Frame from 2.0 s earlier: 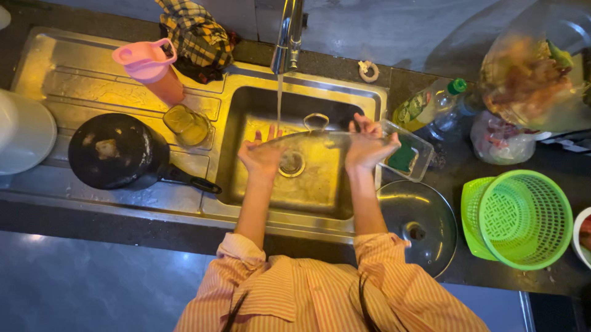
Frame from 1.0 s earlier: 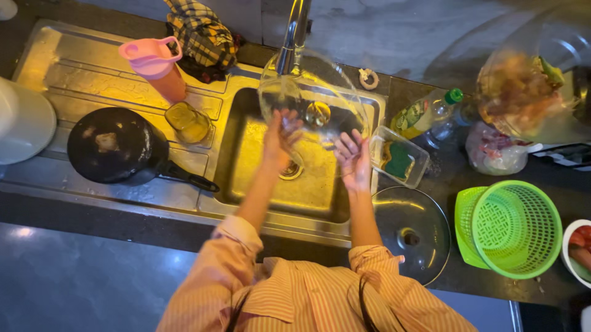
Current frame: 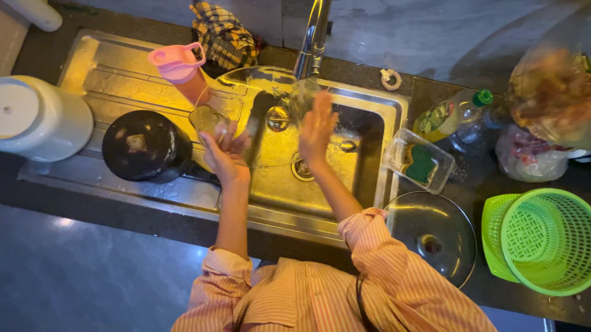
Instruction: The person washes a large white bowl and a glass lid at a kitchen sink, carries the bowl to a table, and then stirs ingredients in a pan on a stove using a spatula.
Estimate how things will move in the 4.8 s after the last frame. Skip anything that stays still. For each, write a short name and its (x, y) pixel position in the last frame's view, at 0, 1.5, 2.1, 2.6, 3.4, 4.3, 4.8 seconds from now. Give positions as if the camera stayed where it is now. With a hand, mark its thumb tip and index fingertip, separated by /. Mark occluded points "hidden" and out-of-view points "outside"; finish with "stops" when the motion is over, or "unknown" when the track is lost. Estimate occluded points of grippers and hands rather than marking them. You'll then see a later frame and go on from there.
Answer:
oval glass lid with gold knob: (268, 118) (321, 120) (284, 132) (250, 152) (267, 153) (278, 179) (249, 189)
chrome faucet handle: (316, 65) (316, 65) (316, 65) (314, 64) (314, 68) (314, 68) (306, 74)
left hand: (202, 133)/(220, 122) (292, 145)/(296, 139) (255, 137)/(257, 126) (214, 161)/(212, 147) (239, 167)/(236, 148) (198, 200)/(232, 178) (210, 213)/(212, 198)
right hand: (310, 113)/(319, 92) (381, 107)/(375, 96) (330, 125)/(321, 127) (310, 75)/(302, 72) (311, 145)/(298, 157) (341, 153)/(326, 136) (304, 77)/(311, 73)

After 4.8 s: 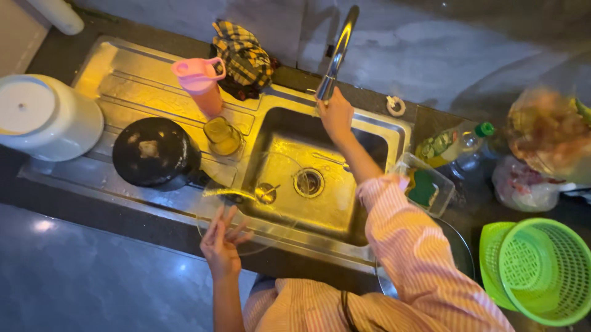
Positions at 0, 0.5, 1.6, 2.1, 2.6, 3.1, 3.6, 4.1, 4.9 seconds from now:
oval glass lid with gold knob: (259, 201) (266, 205) (334, 248) outside outside outside outside outside outside
chrome faucet handle: (325, 95) (323, 91) (334, 134) hidden hidden hidden hidden hidden hidden
left hand: (220, 222)/(222, 207) (227, 225)/(230, 210) (331, 301)/(330, 289) outside outside outside outside outside outside
right hand: (318, 97)/(324, 94) (308, 90)/(316, 94) (334, 206)/(315, 208) outside outside outside outside outside outside

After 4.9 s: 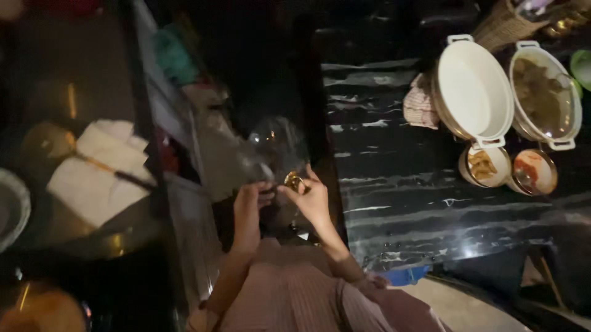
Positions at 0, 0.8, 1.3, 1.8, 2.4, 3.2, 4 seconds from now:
oval glass lid with gold knob: (277, 166) (382, 160) (389, 153) (402, 147) (427, 123) (428, 100) (439, 101)
pink and cream checked cloth: (420, 103) (420, 103) (420, 103) (421, 97) (424, 128) (460, 82) (451, 108)
left hand: (253, 185)/(264, 183) (358, 141)/(364, 150) (372, 104)/(374, 102) (416, 104)/(425, 90) (423, 107)/(441, 122) (460, 45)/(478, 66) (444, 108)/(453, 120)
right hand: (282, 185)/(303, 193) (379, 163)/(389, 170) (382, 155)/(390, 159) (399, 154)/(406, 163) (421, 135)/(428, 155) (423, 113)/(429, 131) (438, 115)/(436, 130)

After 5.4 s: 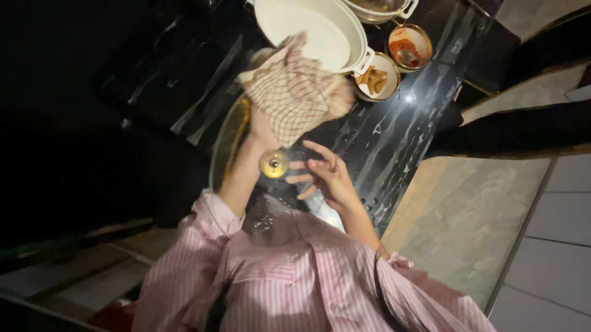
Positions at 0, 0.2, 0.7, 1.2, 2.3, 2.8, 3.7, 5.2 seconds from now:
oval glass lid with gold knob: (272, 164) (274, 166) (306, 120) (314, 122) (319, 147) (320, 148) stops
pink and cream checked cloth: (295, 92) (289, 108) (283, 196) (276, 160) (239, 147) (272, 138) (335, 65) (309, 5)
left hand: (266, 82)/(296, 75) (238, 96)/(278, 85) (256, 173)/(277, 165) (266, 143)/(268, 139) (227, 129)/(239, 128) (271, 114)/(266, 110) (263, 9)/outside outside
right hand: (311, 162)/(305, 142) (308, 157)/(305, 141) (335, 130)/(342, 121) (360, 126)/(342, 114) (320, 138)/(329, 148) (319, 139)/(326, 148) (324, 49)/(337, 24) outside

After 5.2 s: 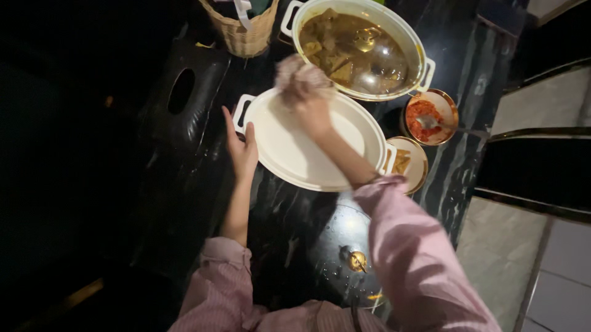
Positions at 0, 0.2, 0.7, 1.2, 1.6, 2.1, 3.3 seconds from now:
pink and cream checked cloth: (302, 78) (367, 110) (264, 222) (294, 233) (298, 236) stops
left hand: (251, 123)/(221, 105) (252, 126)/(223, 107) (239, 130)/(209, 114) (268, 250)/(251, 227) (287, 287)/(280, 265) outside outside
right hand: (292, 102)/(287, 94) (354, 133)/(353, 118) (299, 241)/(276, 223) (342, 267)/(337, 244) (341, 322)/(335, 301) outside outside

